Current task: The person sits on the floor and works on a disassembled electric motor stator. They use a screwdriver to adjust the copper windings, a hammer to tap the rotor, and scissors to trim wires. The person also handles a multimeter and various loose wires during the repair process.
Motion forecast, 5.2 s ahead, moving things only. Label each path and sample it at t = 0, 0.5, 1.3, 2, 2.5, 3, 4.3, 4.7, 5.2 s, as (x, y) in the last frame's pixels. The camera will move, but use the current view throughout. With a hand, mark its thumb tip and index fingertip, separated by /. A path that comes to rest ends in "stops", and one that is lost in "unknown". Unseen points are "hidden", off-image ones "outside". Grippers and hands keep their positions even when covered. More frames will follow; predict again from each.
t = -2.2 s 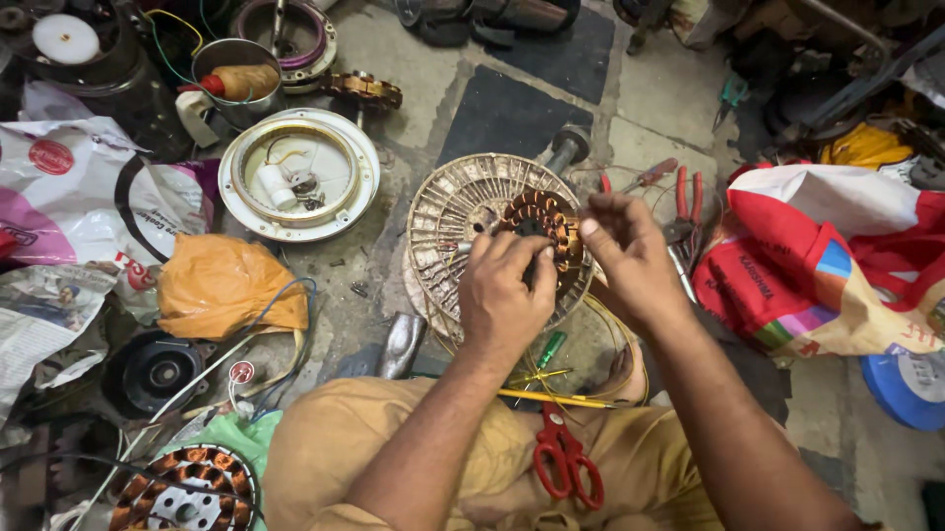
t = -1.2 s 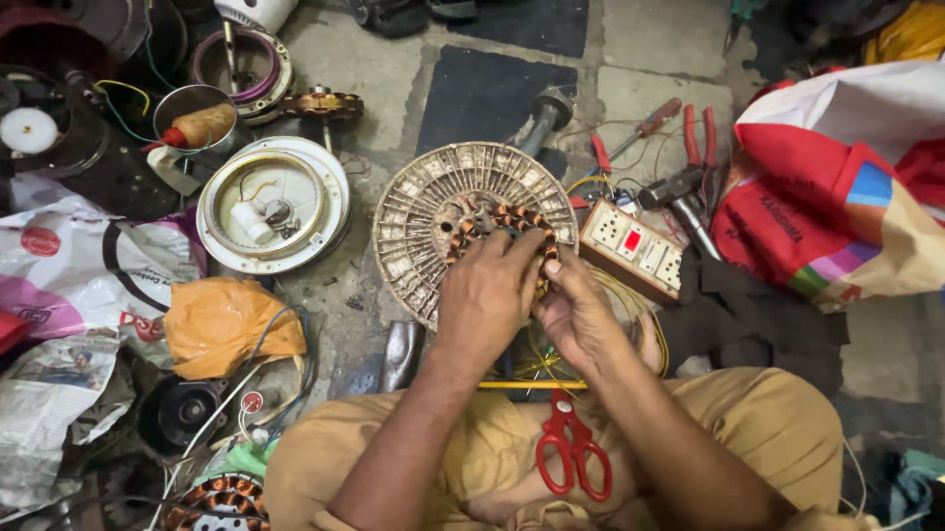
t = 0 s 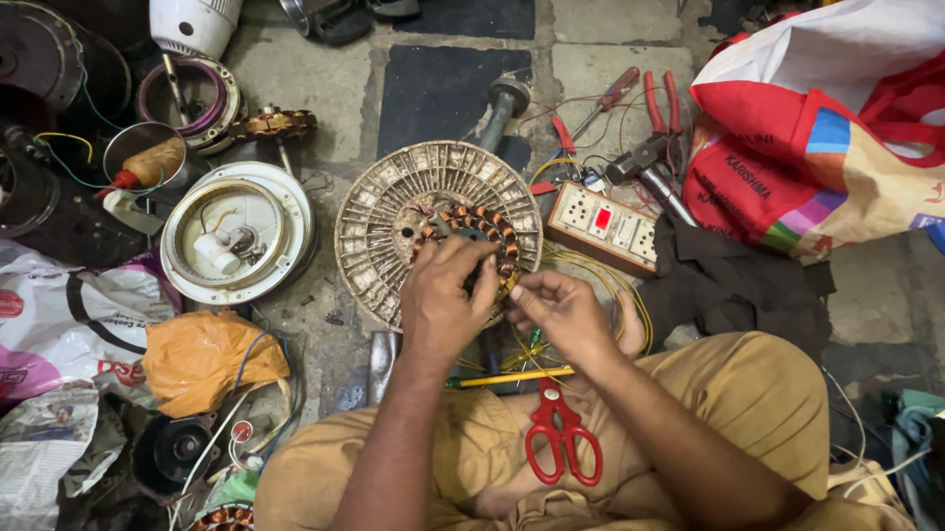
copper-wound motor stator with shaft: (470, 245) (465, 246) (463, 274) (463, 274) (463, 274) (463, 274) (463, 274) (463, 274) (479, 260)
red-handled scissors: (558, 429) (558, 429) (573, 457) (543, 443) (566, 466) (528, 472) (576, 455) (544, 480) (544, 480)
large dark emery cloth sheet: (734, 288) (734, 288) (734, 288) (734, 288) outside outside (801, 528) hidden hidden
left hand: (489, 263)/(491, 247) (492, 268)/(496, 250) (575, 412)/(577, 391) (562, 393)/(542, 371) (578, 407)/(550, 376) (535, 423)/(524, 398) (581, 457)/(561, 426) (526, 397)/(517, 382) (516, 272)/(506, 245)
right hand: (516, 293)/(512, 286) (632, 307)/(625, 304) outside (841, 396)/(849, 382) outside outside outside/(728, 524) (732, 319)/(736, 296) (697, 292)/(696, 293)

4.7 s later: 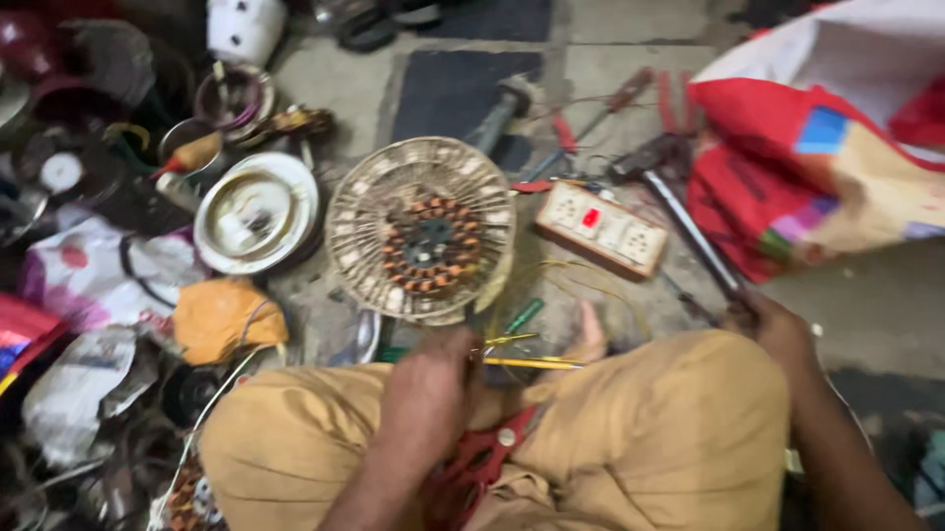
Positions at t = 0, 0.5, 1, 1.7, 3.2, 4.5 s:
copper-wound motor stator with shaft: (431, 245) (440, 235) (446, 233) (444, 238) (449, 239) (455, 232)
left hand: (471, 368)/(466, 354) (459, 243)/(453, 218) (472, 242)/(471, 226) (471, 247)/(468, 225) (478, 242)/(476, 232) (484, 238)/(479, 229)
right hand: (723, 321)/(732, 299) (689, 292)/(691, 294) (694, 311)/(687, 281) (701, 314)/(698, 302) (513, 235)/(517, 233) (518, 229)/(517, 213)

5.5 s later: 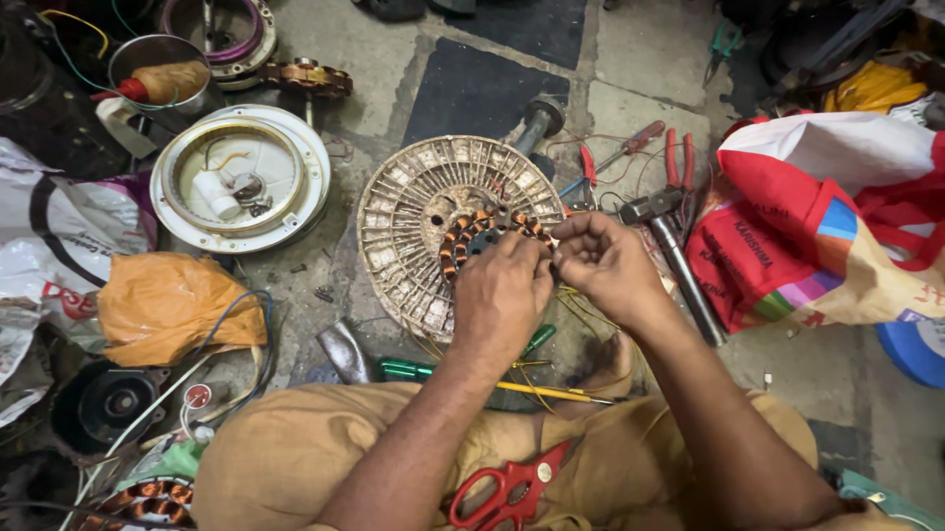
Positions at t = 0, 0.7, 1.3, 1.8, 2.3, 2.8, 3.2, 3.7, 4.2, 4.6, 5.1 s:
right hand: (565, 258)/(562, 230) (601, 252)/(597, 232) (607, 256)/(605, 241) (605, 245)/(609, 225) (582, 254)/(578, 231) (596, 300)/(588, 288) (581, 272)/(581, 263) (563, 267)/(563, 261) (563, 273)/(562, 259) (587, 264)/(585, 257) (567, 272)/(565, 265)

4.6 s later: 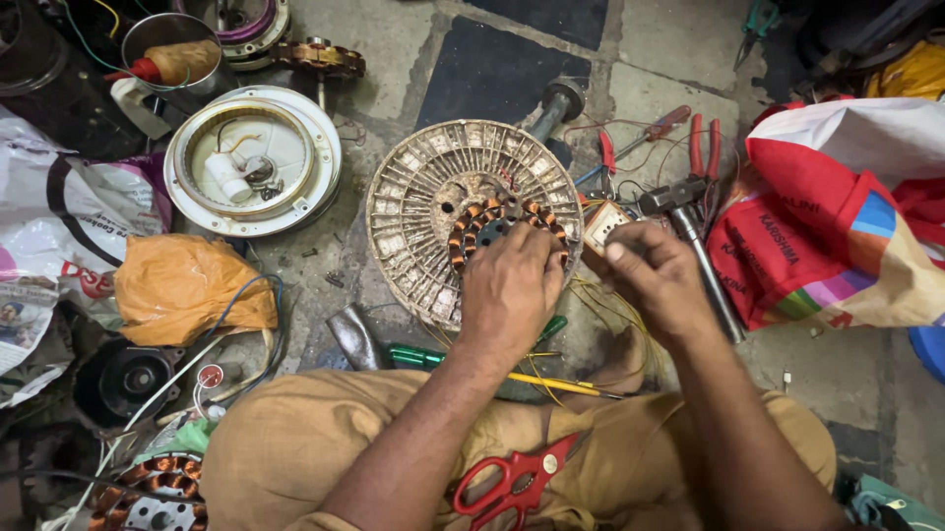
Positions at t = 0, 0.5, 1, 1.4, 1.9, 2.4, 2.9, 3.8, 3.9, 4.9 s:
copper-wound motor stator with shaft: (506, 239) (507, 239) (507, 241) (506, 238) (508, 241) (509, 241) (508, 241) (508, 241) (507, 244) (491, 254)
left hand: (556, 260)/(550, 251) (559, 262)/(549, 253) (556, 259)/(554, 242) (559, 257)/(551, 245) (558, 259)/(550, 248) (559, 258)/(552, 247) (559, 261)/(552, 249) (560, 260)/(551, 250) (557, 260)/(552, 246) (427, 216)/(453, 215)
right hand: (599, 252)/(597, 245) (577, 259)/(576, 253) (609, 271)/(604, 253) (571, 253)/(575, 232) (591, 254)/(589, 240) (602, 250)/(597, 234) (632, 257)/(624, 236) (575, 254)/(574, 246) (606, 247)/(604, 240) (557, 322)/(565, 279)

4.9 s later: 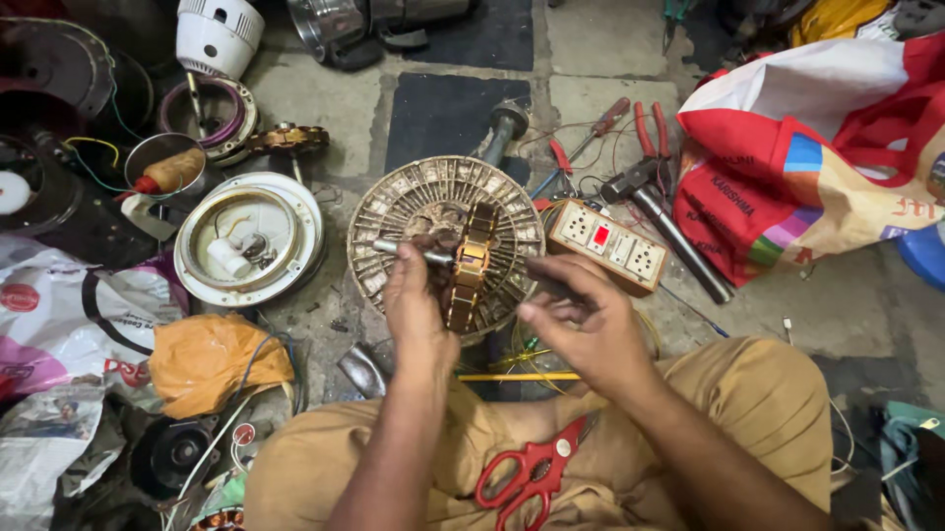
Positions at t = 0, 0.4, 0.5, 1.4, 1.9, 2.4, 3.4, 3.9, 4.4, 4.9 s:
right hand: (534, 310)/(533, 270) (520, 273)/(518, 266) (526, 267)/(524, 263) (531, 271)/(521, 270) (531, 276)/(525, 274) (537, 286)/(528, 272) (578, 293)/(564, 278) (533, 282)/(532, 263) (568, 279)/(563, 267) (550, 275)/(548, 255)

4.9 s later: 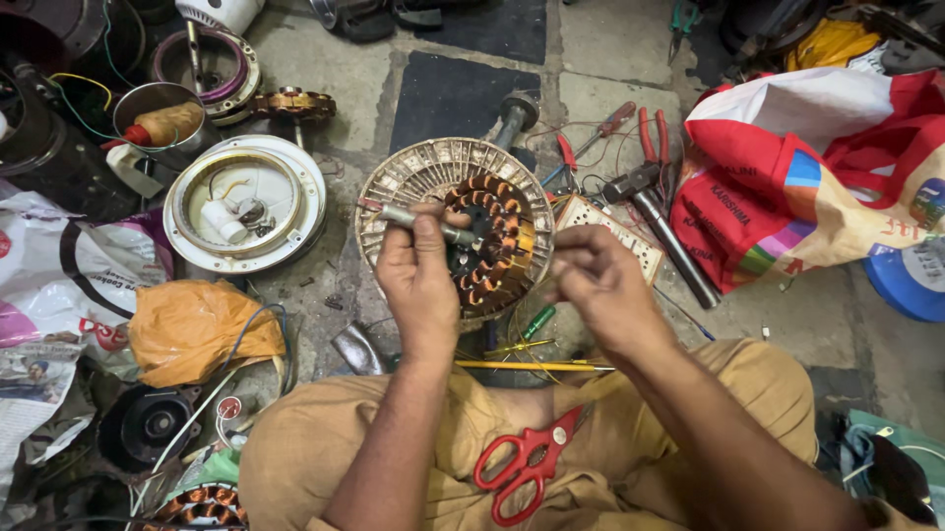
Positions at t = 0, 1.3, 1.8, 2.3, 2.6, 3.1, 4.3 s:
small dark sandpaper piece: hidden (541, 255) (563, 288) (576, 281) (580, 292) (547, 253) (541, 261)
right hand: (557, 263)/(555, 244) (523, 259)/(529, 243) (565, 263)/(562, 249) (583, 265)/(572, 253) (589, 265)/(573, 266) (550, 259)/(539, 246) (558, 268)/(546, 258)

